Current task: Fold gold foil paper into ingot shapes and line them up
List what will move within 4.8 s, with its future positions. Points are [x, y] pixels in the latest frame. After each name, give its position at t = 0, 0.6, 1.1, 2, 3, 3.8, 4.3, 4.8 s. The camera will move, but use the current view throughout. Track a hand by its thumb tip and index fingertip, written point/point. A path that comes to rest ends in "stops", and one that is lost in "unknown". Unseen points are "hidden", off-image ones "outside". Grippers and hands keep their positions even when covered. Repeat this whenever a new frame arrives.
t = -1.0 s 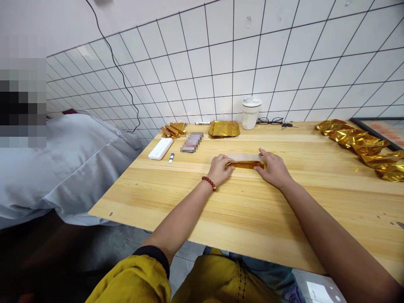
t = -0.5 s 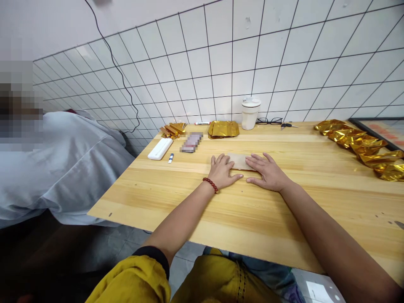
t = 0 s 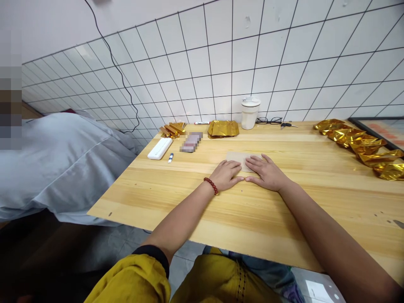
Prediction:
left hand: [244, 180]/[244, 171] [243, 178]/[242, 170] [243, 178]/[244, 170] [243, 178]/[243, 170] [243, 178]/[242, 170] [236, 165]/[233, 168] [239, 170]/[238, 161] [243, 176]/[241, 171]
right hand: [245, 179]/[243, 163] [252, 167]/[253, 170] [245, 181]/[239, 167] [246, 179]/[241, 167] [255, 165]/[255, 161] [244, 179]/[239, 169] [244, 179]/[239, 169] [250, 169]/[250, 170]

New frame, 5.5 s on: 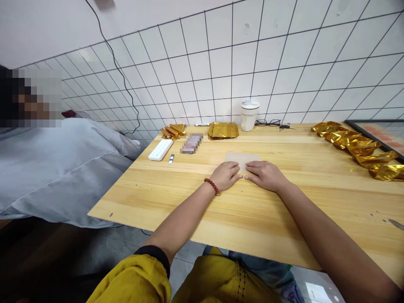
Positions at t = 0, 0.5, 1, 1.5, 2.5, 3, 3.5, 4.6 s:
left hand: [243, 176]/[241, 172] [232, 164]/[228, 168] [244, 178]/[245, 170] [243, 178]/[244, 171] [237, 167]/[236, 169] [233, 164]/[232, 165] [242, 175]/[243, 172] [242, 175]/[243, 171]
right hand: [246, 177]/[243, 171] [248, 175]/[245, 170] [248, 174]/[245, 170] [258, 163]/[262, 168] [247, 177]/[243, 170] [247, 176]/[243, 170] [250, 170]/[249, 168] [244, 180]/[239, 169]

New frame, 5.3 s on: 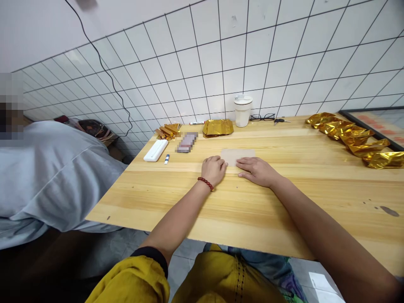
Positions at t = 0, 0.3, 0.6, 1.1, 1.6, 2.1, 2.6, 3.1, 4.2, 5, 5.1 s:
left hand: [226, 163]/[226, 165] [224, 163]/[222, 166] [233, 170]/[234, 164] [234, 171]/[236, 166] [234, 171]/[236, 166] [234, 171]/[236, 166] [234, 172]/[236, 166] [234, 171]/[236, 165] [229, 165]/[228, 166] stops
right hand: [239, 175]/[235, 166] [239, 175]/[235, 166] [239, 175]/[235, 165] [242, 167]/[242, 164] [243, 165]/[253, 167] [242, 165]/[253, 165] [236, 173]/[237, 159] [234, 178]/[233, 162] [237, 170]/[253, 161] [233, 178]/[233, 162] [233, 178]/[233, 162]

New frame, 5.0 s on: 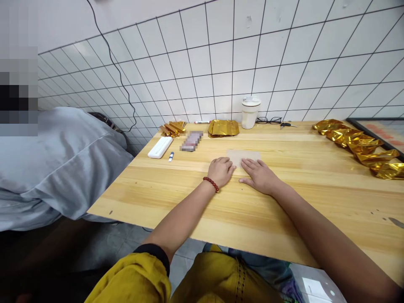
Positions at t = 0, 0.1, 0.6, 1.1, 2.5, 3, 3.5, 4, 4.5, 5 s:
left hand: [235, 167]/[233, 168] [235, 166]/[233, 165] [242, 177]/[245, 164] [242, 175]/[243, 166] [237, 166]/[231, 167] [236, 167]/[231, 166] [238, 171]/[238, 162] [240, 172]/[241, 166] stops
right hand: [238, 179]/[239, 164] [239, 179]/[239, 163] [240, 179]/[240, 163] [238, 176]/[249, 162] [241, 173]/[258, 166] [240, 174]/[244, 159] [238, 177]/[242, 163] [240, 173]/[248, 162] [244, 168]/[256, 164] [240, 176]/[243, 163]

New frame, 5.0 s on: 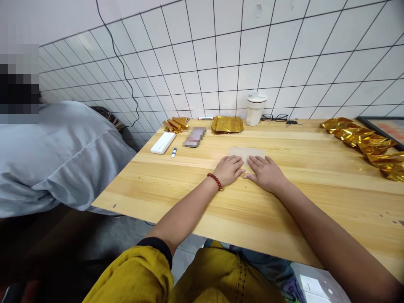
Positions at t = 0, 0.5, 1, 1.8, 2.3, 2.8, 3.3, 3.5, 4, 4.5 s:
left hand: [245, 170]/[245, 165] [239, 162]/[234, 162] [243, 168]/[243, 156] [245, 171]/[245, 163] [245, 171]/[245, 163] [245, 170]/[242, 160] [244, 170]/[241, 159] [245, 171]/[247, 162] [245, 171]/[246, 162] unknown
right hand: [244, 173]/[248, 160] [244, 174]/[248, 160] [244, 174]/[248, 159] [244, 170]/[259, 163] [245, 169]/[261, 164] [245, 169]/[261, 163] [247, 169]/[254, 159] [247, 169]/[254, 159] [246, 169]/[257, 161] [246, 169]/[258, 161]

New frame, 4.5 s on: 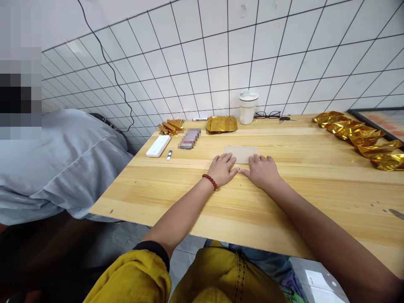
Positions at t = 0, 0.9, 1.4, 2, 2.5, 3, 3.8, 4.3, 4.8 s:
right hand: [239, 168]/[251, 159] [239, 168]/[251, 159] [238, 168]/[252, 160] [242, 165]/[255, 161] [236, 175]/[238, 159] [237, 168]/[247, 156] [237, 171]/[241, 156] [237, 172]/[241, 157] [236, 169]/[251, 158]

